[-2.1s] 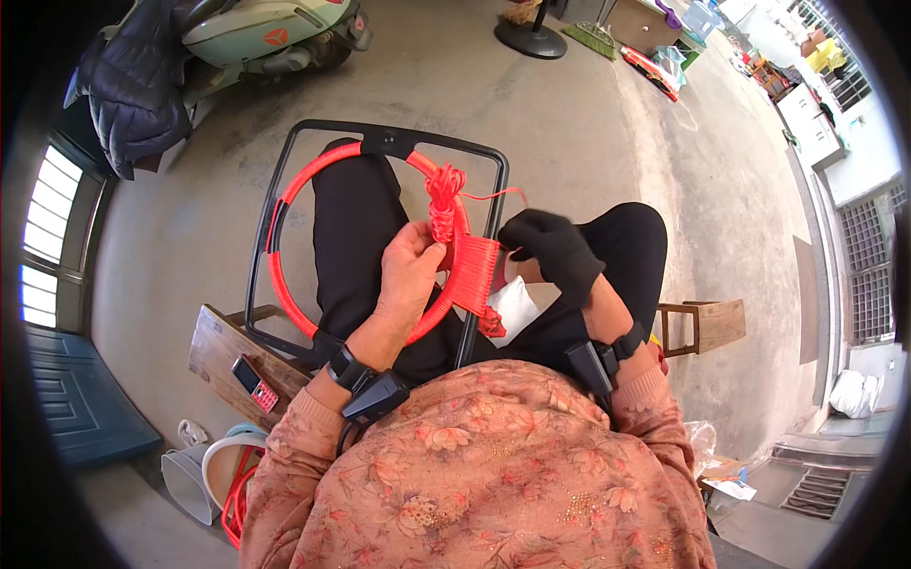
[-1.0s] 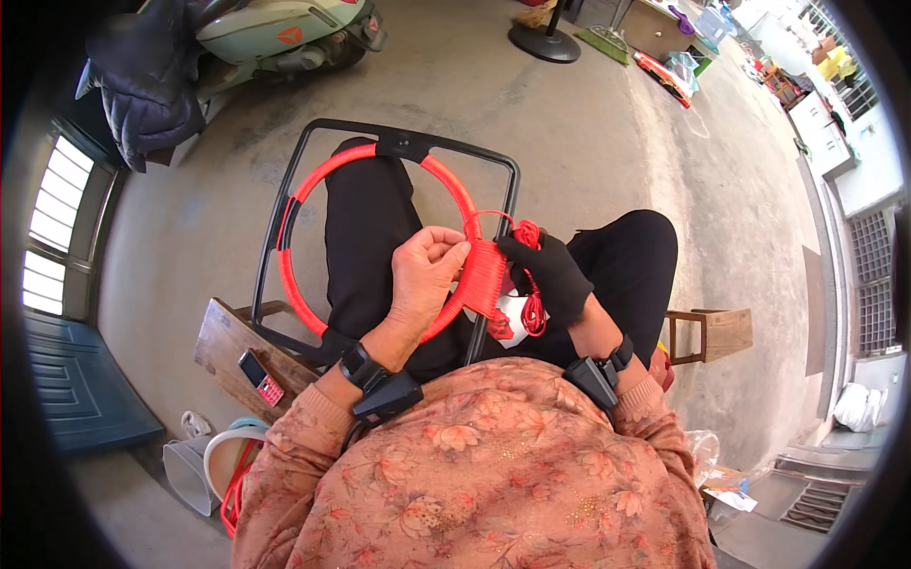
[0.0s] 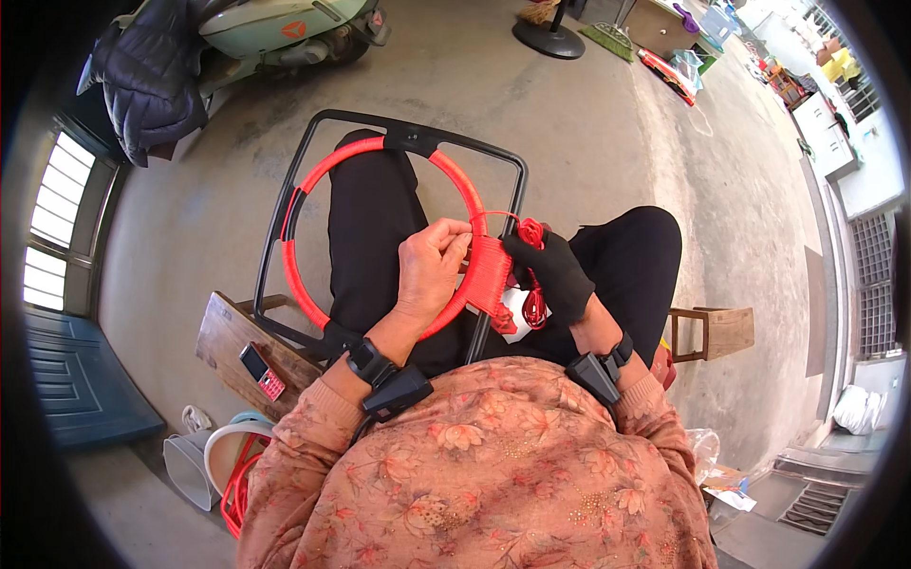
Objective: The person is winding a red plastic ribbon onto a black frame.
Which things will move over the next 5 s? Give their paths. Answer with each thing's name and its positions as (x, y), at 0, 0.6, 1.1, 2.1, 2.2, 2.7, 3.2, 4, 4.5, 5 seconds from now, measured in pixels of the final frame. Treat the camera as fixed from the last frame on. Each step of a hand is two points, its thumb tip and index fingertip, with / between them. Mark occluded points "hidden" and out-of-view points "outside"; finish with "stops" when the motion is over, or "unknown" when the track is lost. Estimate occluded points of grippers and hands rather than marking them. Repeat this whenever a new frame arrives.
bundle of red plastic ribbon: (532, 270) (537, 275) (584, 277) (534, 259) (572, 259) (661, 273) (491, 255) (513, 187) (672, 278) (531, 305)
left hand: (469, 235)/(472, 233) (469, 231)/(473, 225) (469, 232)/(477, 235) (489, 237)/(490, 241) (477, 229)/(482, 235) (437, 212)/(454, 219) (463, 217)/(460, 213) (470, 220)/(476, 215) (477, 224)/(488, 233) (486, 234)/(490, 223)
right hand: (508, 239)/(509, 251) (510, 247)/(507, 256) (578, 245)/(566, 251) (542, 223)/(533, 238) (571, 226)/(556, 245) (693, 233)/(681, 224) (483, 229)/(470, 227) (500, 190)/(501, 173) (699, 266)/(680, 250) (523, 268)/(511, 283)

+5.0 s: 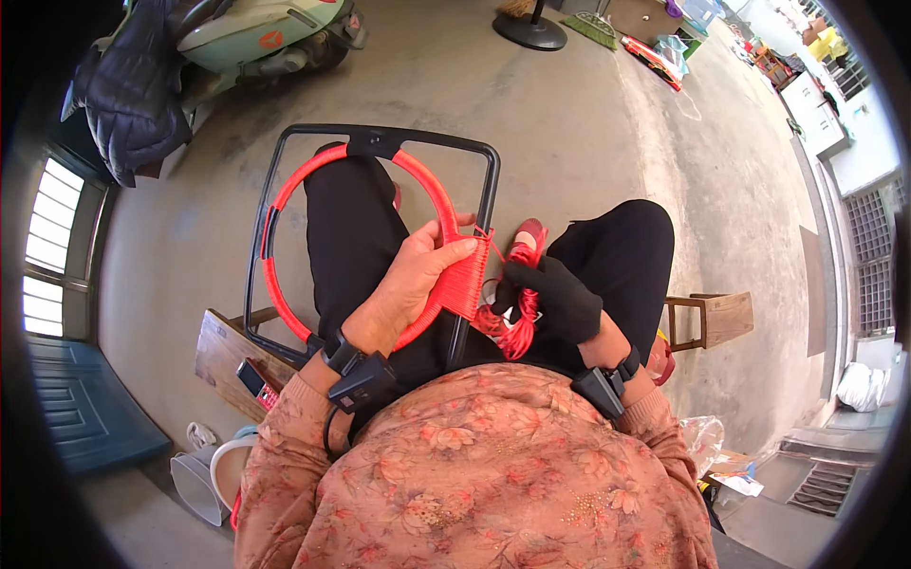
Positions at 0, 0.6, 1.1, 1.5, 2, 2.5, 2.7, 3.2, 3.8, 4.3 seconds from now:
bundle of red plastic ribbon: (521, 306) (540, 263) (567, 189) (558, 194) (497, 172) (456, 194) (465, 194) (636, 302) (541, 284) (565, 295)
left hand: (470, 237)/(474, 224) (473, 235)/(477, 241) (480, 240)/(481, 251) (482, 239)/(483, 253) (441, 215)/(448, 215) (460, 219)/(477, 224) (471, 224)/(484, 231) (470, 236)/(471, 226) (470, 241)/(475, 233) (477, 234)/(476, 243)
right hand: (510, 269)/(500, 285) (544, 214)/(542, 240) (573, 199)/(578, 167) (556, 201)/(564, 170) (520, 178)/(503, 165) (515, 214)/(520, 201) (505, 227)/(499, 229) (639, 279)/(628, 257) (512, 265)/(515, 282) (566, 274)/(547, 277)

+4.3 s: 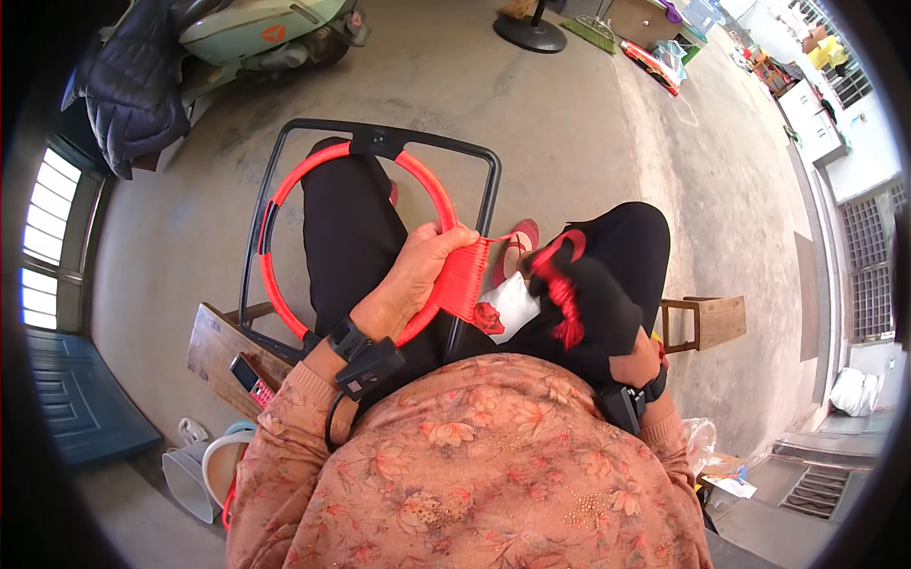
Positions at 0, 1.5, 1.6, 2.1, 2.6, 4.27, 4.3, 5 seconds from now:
bundle of red plastic ribbon: (561, 294) (553, 272) (563, 282) (601, 271) (555, 289) (464, 178) (464, 177) (602, 271)
left hand: (474, 233)/(473, 241) (480, 242)/(487, 246) (487, 244)/(492, 250) (474, 226)/(478, 236) (463, 210)/(473, 217) (470, 224)/(484, 225) (470, 225)/(483, 226) (476, 223)/(479, 216)
right hand: (563, 273)/(543, 276) (553, 273)/(556, 254) (559, 275)/(557, 257) (594, 242)/(581, 226) (534, 274)/(528, 277) (504, 212)/(511, 198) (502, 220)/(508, 208) (614, 226)/(582, 220)

